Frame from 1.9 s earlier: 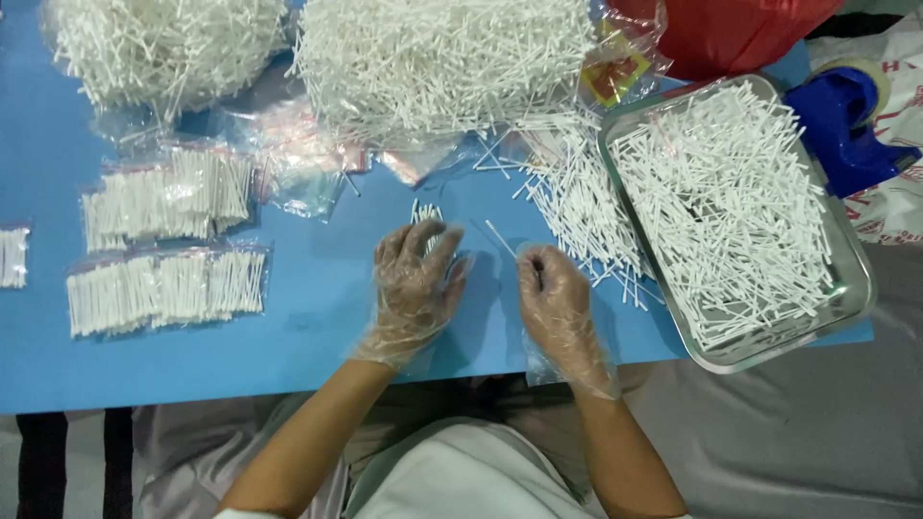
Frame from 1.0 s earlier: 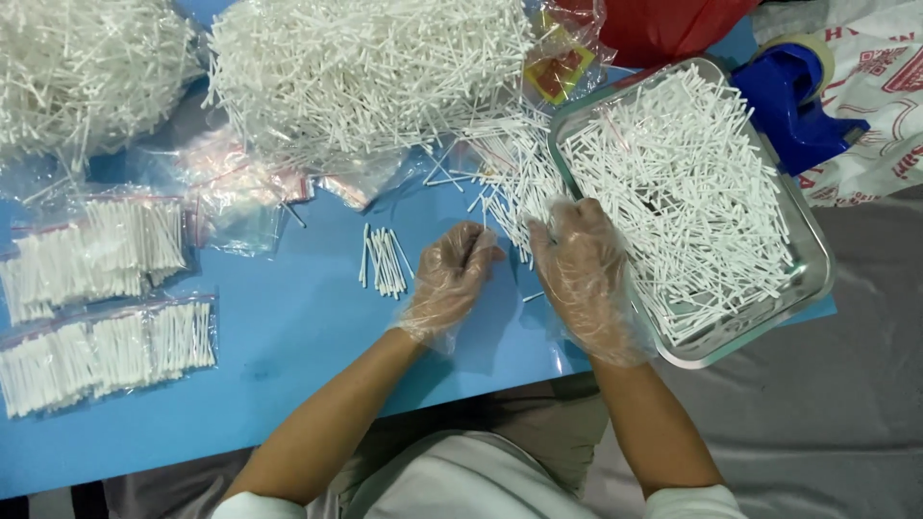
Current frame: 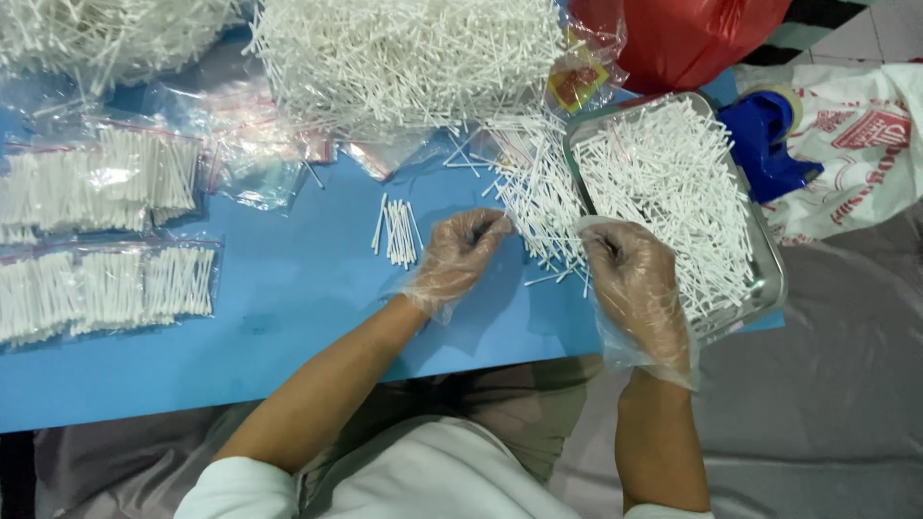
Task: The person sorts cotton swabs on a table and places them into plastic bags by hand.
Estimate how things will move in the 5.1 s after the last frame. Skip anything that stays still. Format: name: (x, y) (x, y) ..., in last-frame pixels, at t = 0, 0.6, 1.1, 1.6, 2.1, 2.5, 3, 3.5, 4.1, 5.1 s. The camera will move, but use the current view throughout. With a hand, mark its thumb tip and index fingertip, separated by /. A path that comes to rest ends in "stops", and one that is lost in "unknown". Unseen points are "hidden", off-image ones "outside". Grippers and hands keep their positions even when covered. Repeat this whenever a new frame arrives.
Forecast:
bunch of white cotton swabs: (506, 218) (517, 259) (491, 218) (489, 208) (487, 208) (491, 209) (518, 240) (512, 226) (497, 211) (480, 201)
left hand: (504, 224)/(511, 231) (518, 249)/(523, 262) (493, 215)/(499, 229) (491, 217)/(498, 228) (487, 214)/(494, 224) (491, 215)/(500, 223) (506, 250)/(509, 270) (507, 237)/(513, 250) (502, 219)/(508, 222) (492, 214)/(499, 217)
right hand: (585, 239)/(585, 239) (542, 234)/(536, 235) (523, 213)/(544, 219) (544, 217)/(545, 225) (533, 249)/(530, 256) (541, 270)/(538, 285) (538, 233)/(533, 247) (556, 223)/(554, 228) (518, 234)/(524, 242) (526, 252)/(529, 238)

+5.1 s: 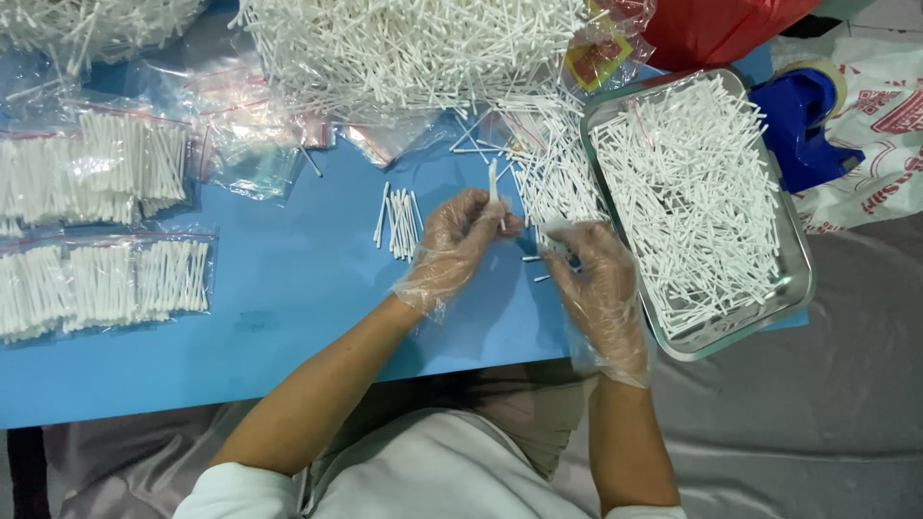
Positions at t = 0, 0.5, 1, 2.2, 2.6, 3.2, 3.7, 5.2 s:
bunch of white cotton swabs: (493, 192) (499, 196) (523, 226) (529, 224) (525, 229) (501, 204) (504, 196) (492, 186)
left hand: (506, 206)/(513, 209) (504, 208)/(512, 213) (525, 233)/(530, 240) (522, 237)/(529, 234) (518, 241)/(523, 242) (496, 222)/(504, 223) (498, 213)/(505, 219) (509, 192)/(509, 205)
right hand: (541, 248)/(545, 233) (544, 251)/(537, 246) (541, 245)/(537, 237) (538, 224)/(541, 236) (542, 239)/(542, 243) (523, 255)/(542, 246) (545, 233)/(549, 235) (485, 235)/(490, 207)

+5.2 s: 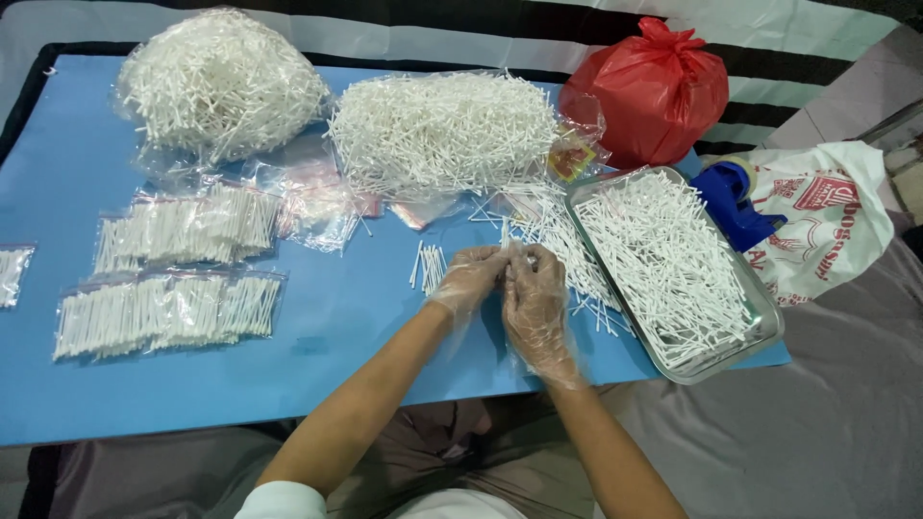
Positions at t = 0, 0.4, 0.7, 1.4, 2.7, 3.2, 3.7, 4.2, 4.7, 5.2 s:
small clear zip bag: hidden hidden hidden hidden hidden hidden (302, 191) (301, 183) (401, 182) (455, 236)
left hand: (519, 246)/(520, 260) (521, 242)/(519, 253) (508, 249)/(522, 265) (520, 259)/(526, 274) (386, 249)/(382, 236) (326, 208)/(320, 197) (316, 201)/(313, 160) (326, 187)/(320, 197) (401, 180)/(397, 193) (489, 275)/(476, 189)
right hand: (504, 273)/(506, 252) (510, 256)/(518, 215) (488, 271)/(498, 211) (507, 248)/(506, 270) (453, 247)/(457, 257) (450, 254)/(451, 257) (452, 254)/(455, 256) (453, 255)/(454, 256) (456, 235)/(455, 232) (467, 228)/(459, 254)

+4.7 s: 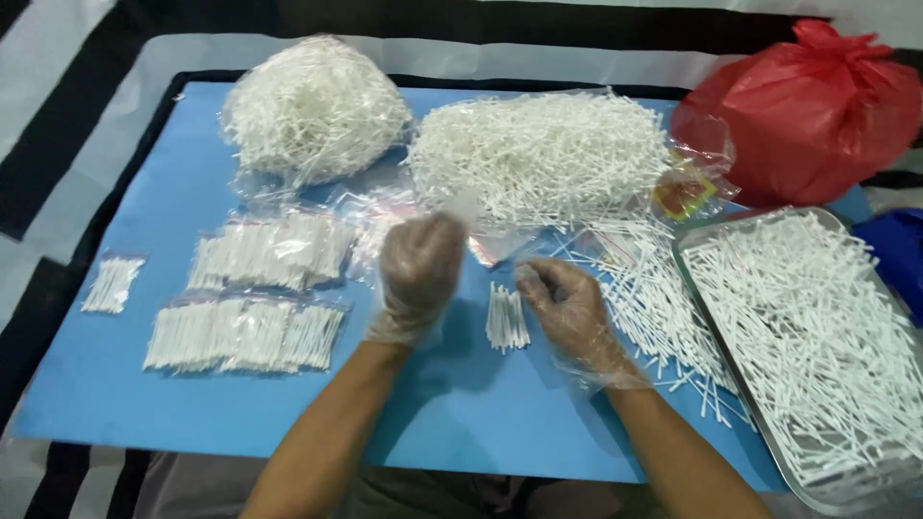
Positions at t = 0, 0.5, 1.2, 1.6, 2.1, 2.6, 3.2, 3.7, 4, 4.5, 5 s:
small pile of white cotton swabs: (506, 317) (506, 317) (506, 317) (506, 317) (506, 317) (490, 317) (488, 315) (457, 320) stops
bunch of white cotton swabs: hidden hidden hidden hidden hidden hidden hidden (491, 303) (498, 308) (524, 278) (515, 297)
small clear zip bag: (456, 219) (515, 280) (503, 283) (502, 281) (502, 282) (470, 262) (464, 269) (466, 270) (466, 273) (470, 277) (484, 297)
left hand: (454, 219)/(450, 232) (552, 330)/(541, 233) (534, 332)/(527, 257) (535, 320)/(520, 246) (533, 313)/(519, 253) (504, 283)/(481, 236) (501, 281)/(475, 236) (499, 282)/(476, 240) (498, 286)/(477, 243) (501, 292)/(483, 249) (511, 308)/(501, 269)
right hand: (517, 278)/(519, 274) (531, 272)/(520, 299) (514, 266)/(526, 302) (536, 256)/(527, 289) (523, 275)/(524, 284) (464, 332)/(510, 312) (507, 328)/(517, 328) (513, 307)/(503, 301) (513, 318)/(512, 321) (527, 290)/(517, 284) (525, 302)/(509, 291)

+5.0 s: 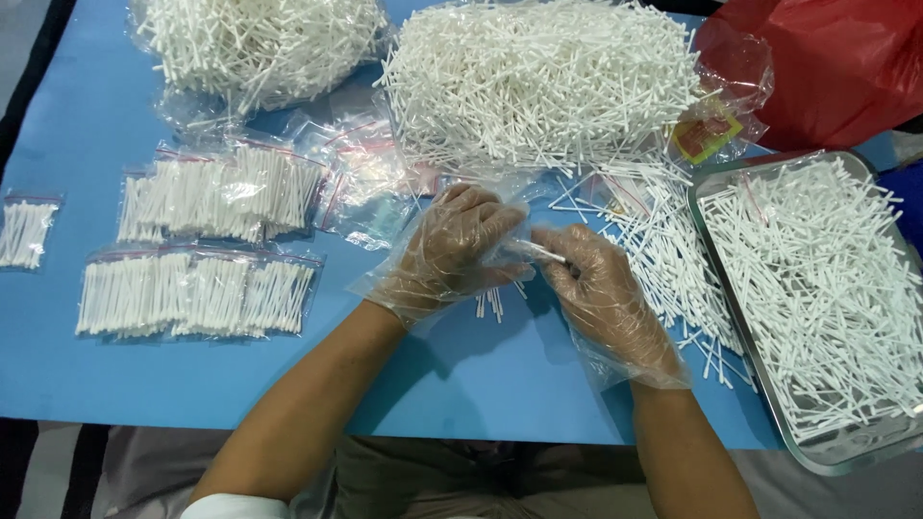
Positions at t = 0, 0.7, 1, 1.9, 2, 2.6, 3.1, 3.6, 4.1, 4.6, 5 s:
bunch of white cotton swabs: (535, 252) (516, 239) (492, 210) (488, 203) (488, 205) hidden hidden hidden hidden hidden hidden
small clear zip bag: (498, 251) (497, 243) (478, 214) (473, 207) (473, 209) (498, 232) (496, 230) (477, 211) (473, 200) (477, 212) (492, 230)
left hand: (528, 263)/(522, 219) (532, 251)/(516, 210) (507, 218)/(490, 183) (503, 212)/(479, 175) (502, 212)/(478, 173) (532, 246)/(513, 189) (526, 243)/(510, 186) (506, 217)/(486, 166) (505, 215)/(477, 156) (503, 224)/(488, 168) (519, 240)/(511, 181)
right hand: (547, 258)/(528, 245) (554, 244)/(541, 204) (555, 232)/(524, 203) (522, 231)/(524, 247) (527, 240)/(524, 252) (543, 218)/(552, 187) (522, 239)/(528, 199) (522, 240)/(526, 229) (532, 263)/(536, 278) (558, 240)/(557, 249) (558, 239)/(555, 245)

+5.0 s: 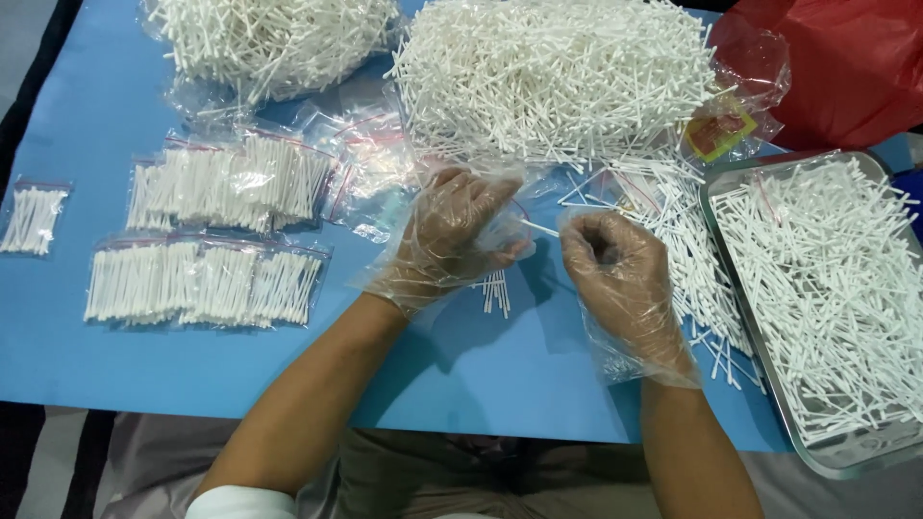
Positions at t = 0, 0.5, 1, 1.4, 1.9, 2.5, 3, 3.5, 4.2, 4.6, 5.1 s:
small pile of white cotton swabs: (495, 290) (495, 290) (487, 274) (486, 276) (500, 279) (508, 271) (510, 267) (516, 277) (516, 277) (507, 264) (518, 264)
small clear zip bag: (500, 228) (517, 232) (481, 197) (481, 193) (480, 188) (475, 183) (476, 195) (504, 226) (480, 192) stops
left hand: (527, 238)/(522, 178) (541, 249)/(541, 189) (506, 202)/(485, 146) (508, 202)/(488, 144) (508, 197)/(484, 138) (507, 190)/(479, 128) (511, 200)/(485, 143) (535, 232)/(523, 162) (511, 199)/(485, 130) (516, 199)/(490, 136) (516, 206)/(493, 141)
right hand: (568, 238)/(565, 244) (554, 235)/(548, 195) (474, 288)/(480, 273) (491, 286)/(497, 298) (526, 270)/(528, 253) (507, 294)/(527, 294) (536, 284)/(528, 296) (576, 241)/(569, 232) (497, 286)/(553, 285) (532, 281)/(532, 292) (543, 271)/(539, 284)

